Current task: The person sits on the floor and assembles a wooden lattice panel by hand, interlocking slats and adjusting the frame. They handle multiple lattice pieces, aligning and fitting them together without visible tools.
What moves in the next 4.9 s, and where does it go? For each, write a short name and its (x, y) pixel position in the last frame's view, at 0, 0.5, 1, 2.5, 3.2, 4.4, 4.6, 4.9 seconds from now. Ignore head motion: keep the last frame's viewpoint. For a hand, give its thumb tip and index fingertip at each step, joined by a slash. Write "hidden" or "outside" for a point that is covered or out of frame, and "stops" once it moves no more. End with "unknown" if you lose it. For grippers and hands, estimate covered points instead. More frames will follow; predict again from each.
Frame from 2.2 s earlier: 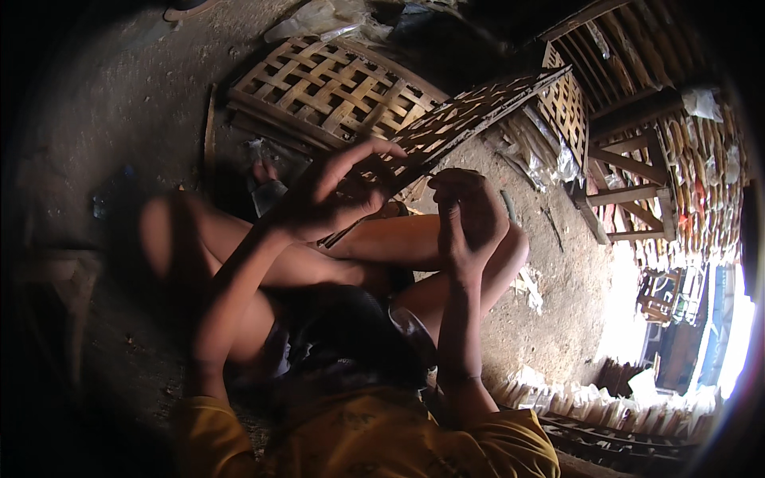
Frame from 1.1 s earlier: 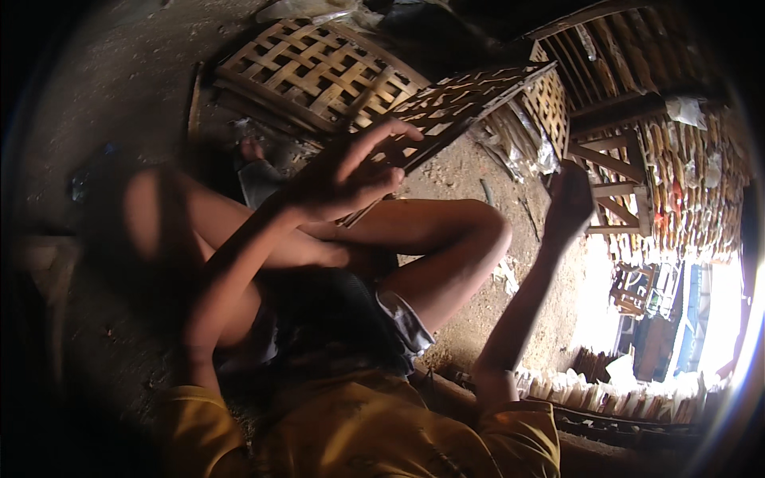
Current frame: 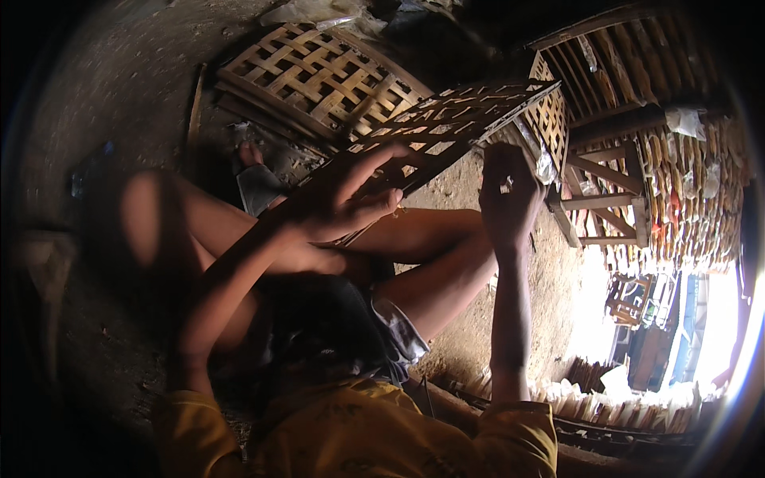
woven bamboo lattice panel: (433, 131) (432, 130) (432, 137) (447, 146) stops
left hand: (398, 201)/(407, 157) (390, 202)/(398, 159) (392, 208)/(398, 159) (406, 220)/(420, 179) (402, 224)/(414, 179) (408, 223)/(421, 185) (406, 227)/(419, 189) (403, 229)/(420, 182)
right hand: (496, 155)/(493, 150) (491, 154)/(488, 149) (483, 171)/(480, 165) (520, 155)/(519, 149) (542, 163)/(540, 156) (523, 155)/(525, 149) (538, 147)/(536, 144) (536, 145)/(535, 143)

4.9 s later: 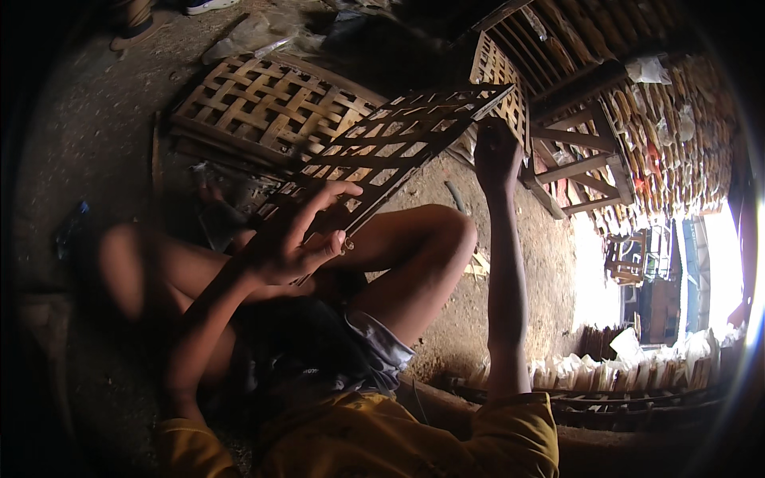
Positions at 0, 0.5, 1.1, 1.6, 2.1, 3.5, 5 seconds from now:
woven bamboo lattice panel: (378, 149) (385, 155) (389, 163) (384, 150) (378, 149) (372, 145) (367, 130)
left hand: (348, 239)/(357, 190) (353, 247)/(362, 199) (358, 251)/(368, 204) (356, 230)/(358, 186) (355, 235)/(358, 187) (350, 225)/(350, 177) (314, 189)/(315, 145)
right hand: (483, 125)/(482, 123) (478, 137)/(474, 142) (479, 156)/(471, 160) (437, 169)/(438, 168) (472, 148)/(467, 144) (474, 126)/(468, 121) (421, 148)/(420, 146)

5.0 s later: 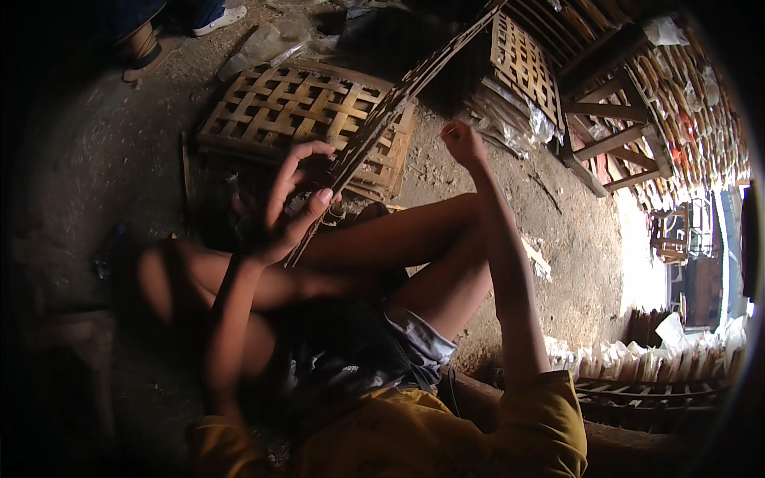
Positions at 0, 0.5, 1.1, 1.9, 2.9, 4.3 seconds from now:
woven bamboo lattice panel: (373, 127) (365, 129) (371, 113) (385, 117) (367, 117) (365, 115)
left hand: (328, 193)/(324, 149) (327, 204)/(320, 156) (315, 209)/(309, 161) stops
right hand: (441, 134)/(440, 131) (413, 165)/(414, 159) (403, 168)/(407, 164) (441, 108)/(441, 107) (397, 127)/(395, 109) (389, 168)/(373, 154)

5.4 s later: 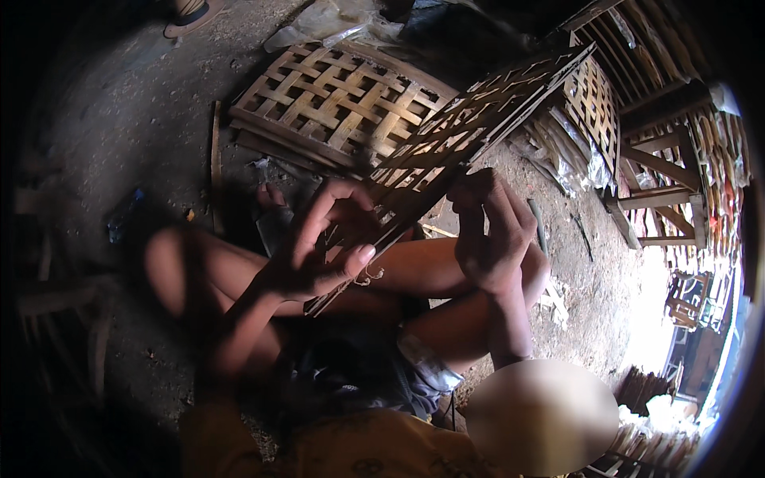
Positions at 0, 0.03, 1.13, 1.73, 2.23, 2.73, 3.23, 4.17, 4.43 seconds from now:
woven bamboo lattice panel: (440, 151) (441, 149) (425, 158) (423, 156) (443, 149) (450, 150) (453, 153) (464, 141) (463, 141)
left hand: (371, 253)/(369, 201) (370, 252)/(367, 201) (367, 228)/(373, 190) (360, 223)/(366, 186) (357, 223)/(364, 193) (363, 238)/(372, 204) (370, 232)/(373, 201) stops
right hand: (469, 187)/(461, 189) (465, 188)/(458, 191) (455, 213)/(451, 213) (457, 212)/(454, 205) (481, 191)/(472, 196) (439, 221)/(436, 212) (506, 171)/(494, 183) (534, 145)/(507, 147) (531, 151)/(499, 154)

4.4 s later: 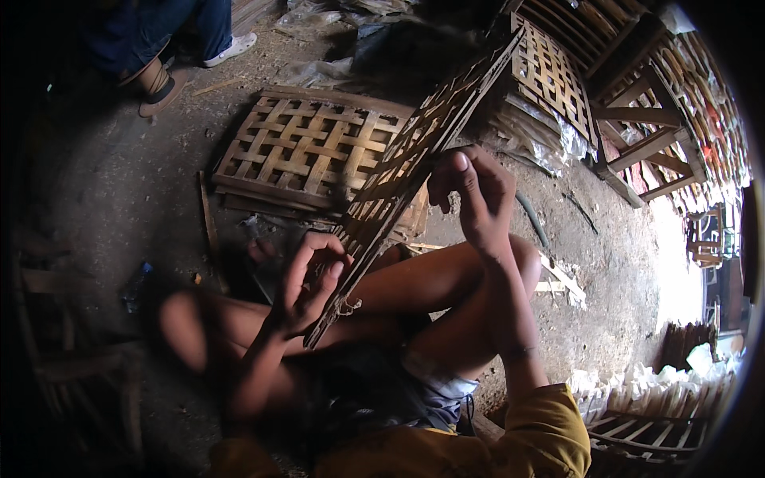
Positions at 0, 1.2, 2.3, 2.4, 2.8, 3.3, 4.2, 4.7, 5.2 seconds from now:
woven bamboo lattice panel: (404, 165) (390, 168) (394, 161) (397, 161) (415, 165) (424, 175) (423, 171) (412, 167) (419, 168)
left hand: (336, 265)/(335, 248) (325, 260)/(323, 243) (321, 266)/(317, 246) (329, 282)/(316, 246) (350, 297)/(336, 255) (363, 307)/(350, 266) (352, 290)/(334, 252) (344, 287)/(331, 251) (350, 291)/(334, 255)
right hand: (460, 154)/(434, 167) (424, 181)/(415, 181) (409, 206)/(403, 221) (435, 193)/(425, 209) (504, 145)/(503, 124) (520, 135)/(518, 121) (489, 148)/(482, 135) (499, 148)/(493, 144) (509, 128)/(515, 133)

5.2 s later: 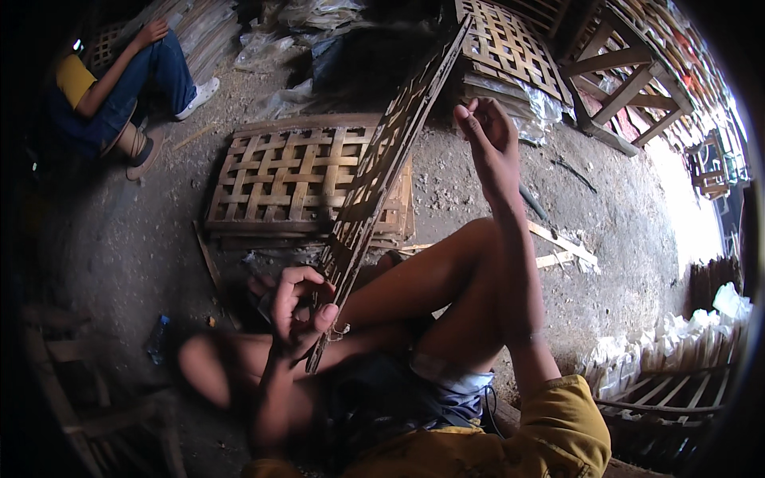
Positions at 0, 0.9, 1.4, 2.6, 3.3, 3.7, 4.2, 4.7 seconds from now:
woven bamboo lattice panel: (375, 177) (393, 181) (386, 179) (373, 164) (338, 145) (325, 147) (349, 150) (338, 155)
left hand: (333, 309)/(315, 278) (353, 318)/(338, 284) (347, 310)/(336, 282) (356, 281)/(348, 271) (340, 247)/(332, 242) (332, 246)/(324, 242) (357, 272)/(346, 268) (334, 277)/(325, 270)
right hand: (457, 111)/(465, 115) (486, 102)/(482, 90) (474, 87)/(467, 76) (442, 75)/(437, 48) (378, 47)/(379, 28) (362, 40)/(362, 22) (397, 33)/(406, 36) (428, 77)/(423, 68)

